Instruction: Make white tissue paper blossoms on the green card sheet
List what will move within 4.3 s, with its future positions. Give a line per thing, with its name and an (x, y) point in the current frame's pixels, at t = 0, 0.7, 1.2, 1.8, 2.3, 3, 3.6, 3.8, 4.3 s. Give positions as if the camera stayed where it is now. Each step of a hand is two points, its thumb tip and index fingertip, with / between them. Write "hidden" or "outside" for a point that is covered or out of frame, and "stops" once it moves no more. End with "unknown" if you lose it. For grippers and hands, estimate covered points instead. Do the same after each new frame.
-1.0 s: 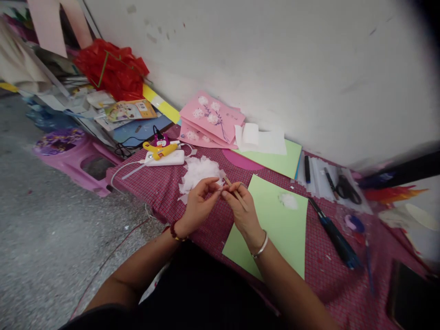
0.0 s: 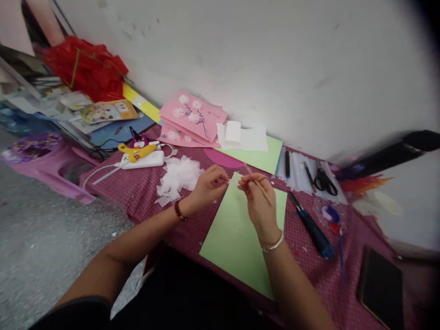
thin wooden stick: (258, 184) (267, 175) (270, 174) (255, 170) (253, 171) (250, 173) (266, 167) (273, 177) (271, 195)
white tissue square: (234, 182) (240, 183) (243, 188) (243, 189) (243, 189) stops
left hand: (227, 183)/(228, 184) (237, 185)/(237, 189) (240, 187)/(239, 192) (241, 187)/(240, 193) (242, 188)/(241, 193) (240, 190)/(241, 193) (232, 179)/(237, 182) (227, 180)/(230, 184) (223, 193)/(221, 195)
right hand: (249, 181)/(249, 180) (262, 172)/(259, 176) (264, 172)/(260, 176) (252, 169)/(254, 169) (249, 171)/(252, 170) (246, 174)/(249, 172) (264, 163)/(267, 165) (269, 175)/(266, 177) (269, 193)/(266, 193)

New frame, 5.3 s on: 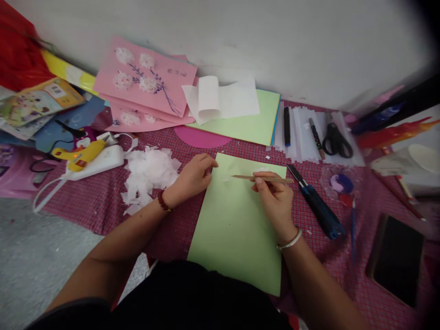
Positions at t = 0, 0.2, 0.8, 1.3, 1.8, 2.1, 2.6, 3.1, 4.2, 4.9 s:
thin wooden stick: (263, 179) (266, 178) (266, 179) (259, 181) (255, 181) (267, 177) (256, 177) (273, 179) (268, 183) (270, 185)
left hand: (208, 172)/(218, 170) (225, 179)/(223, 179) (224, 172)/(224, 175) (224, 181)/(226, 184) (225, 176)/(225, 179) (224, 175)/(225, 179) (221, 167)/(227, 164) (202, 178)/(204, 178) (208, 211)/(209, 213) (173, 161)/(175, 161)
right hand: (257, 179)/(253, 176) (261, 178)/(257, 175) (261, 179)/(256, 178) (255, 181)/(249, 179) (249, 182)/(243, 182) (260, 177)/(255, 177) (253, 177)/(248, 177) (270, 178)/(266, 176) (265, 183)/(260, 181) (263, 185)/(260, 182)

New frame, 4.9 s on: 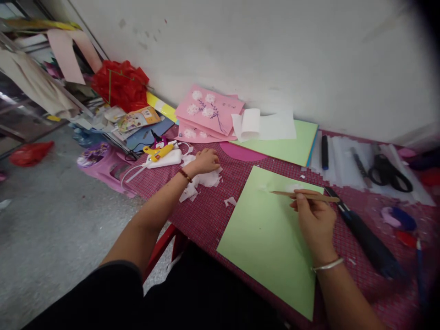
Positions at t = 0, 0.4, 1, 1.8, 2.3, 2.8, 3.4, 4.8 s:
thin wooden stick: (305, 196) (306, 194) (304, 194) (305, 196) (295, 195) (289, 192) (312, 193) (299, 194)
white tissue square: hidden (244, 174) (269, 190) (265, 188) (264, 182) (263, 183) (271, 186) (268, 191)
left hand: (218, 165)/(218, 166) (241, 171)/(242, 174) (266, 186)/(266, 188) (255, 175)/(255, 177) (267, 171)/(267, 173) (261, 170)/(258, 171) (269, 185)/(267, 186) (268, 186)/(268, 189)
right hand: (298, 195)/(294, 193) (302, 193)/(297, 192) (300, 194)/(294, 192) (300, 194)/(294, 192) (292, 194)/(287, 195) (286, 192)/(280, 189) (306, 190)/(301, 189) (295, 193)/(290, 192)

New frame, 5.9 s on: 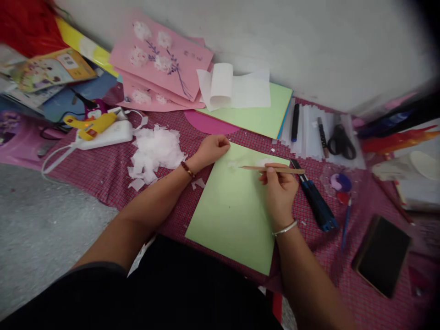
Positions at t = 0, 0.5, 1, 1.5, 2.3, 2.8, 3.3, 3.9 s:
thin wooden stick: (272, 170) (274, 174) (273, 174) (273, 173) (273, 173) (272, 173) (270, 173) (263, 169)
white tissue square: hidden hidden hidden hidden hidden (167, 162) (190, 157) (231, 163)
left hand: (228, 146)/(229, 149) (173, 167)/(172, 171) (175, 168)/(175, 170) (164, 149)/(171, 144) (167, 161)/(164, 156) (167, 161)/(164, 160) (194, 162)/(193, 157) (219, 151)/(218, 154)
right hand: (270, 168)/(266, 167) (267, 172)/(264, 170) (266, 172)/(265, 170) (265, 172)/(264, 170) (264, 173)/(263, 170) (265, 173)/(263, 170) (267, 171)/(263, 170) (260, 169)/(257, 166)

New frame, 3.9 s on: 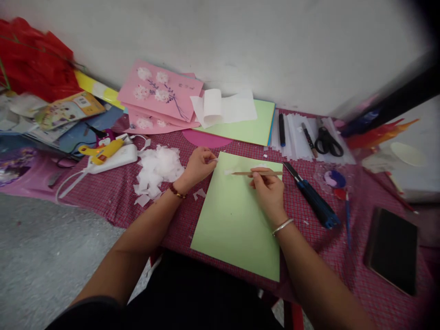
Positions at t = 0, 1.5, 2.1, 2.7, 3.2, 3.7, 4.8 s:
thin wooden stick: (257, 173) (253, 174) (252, 174) (254, 173) (253, 173) (247, 176) (256, 170)
left hand: (216, 161)/(215, 164) (222, 174)/(225, 178) (217, 167)/(218, 169) (226, 176)/(226, 180) (226, 177)/(226, 181) (231, 171)/(224, 177) (213, 158)/(214, 166)
right hand: (254, 173)/(251, 172) (249, 175)/(245, 173) (248, 174)/(245, 173) (249, 174)/(245, 173) (249, 172)/(245, 172) (242, 177)/(236, 176) (254, 168)/(252, 169)

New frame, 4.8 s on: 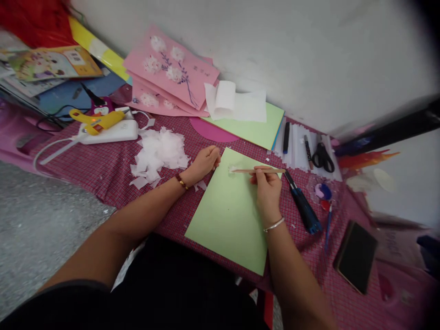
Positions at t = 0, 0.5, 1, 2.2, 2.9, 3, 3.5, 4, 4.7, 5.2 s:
thin wooden stick: (259, 171) (277, 174) (256, 181) (263, 190) (263, 196) (261, 193) (258, 195) (260, 195) (262, 194) (258, 186)
small white tissue scrap: (201, 185) (201, 185) (201, 185) (201, 185) (201, 178) (197, 173) (199, 173) (200, 160) hidden hidden
left hand: (219, 151)/(219, 160) (227, 164)/(226, 164) (169, 123)/(160, 129) (246, 184)/(234, 190) (205, 176)/(200, 182) (201, 168)/(194, 177) (198, 174)/(191, 180) (192, 176)/(196, 170) (199, 170)/(195, 170) (243, 183)/(239, 183)
right hand: (258, 169)/(255, 169) (273, 173)/(272, 171) (256, 181)/(254, 179) (248, 191)/(248, 188) (250, 184)/(255, 186) (249, 184)/(254, 187) (246, 186)/(252, 189) (248, 187)/(253, 190) (251, 185)/(255, 187) (249, 183)/(247, 188)

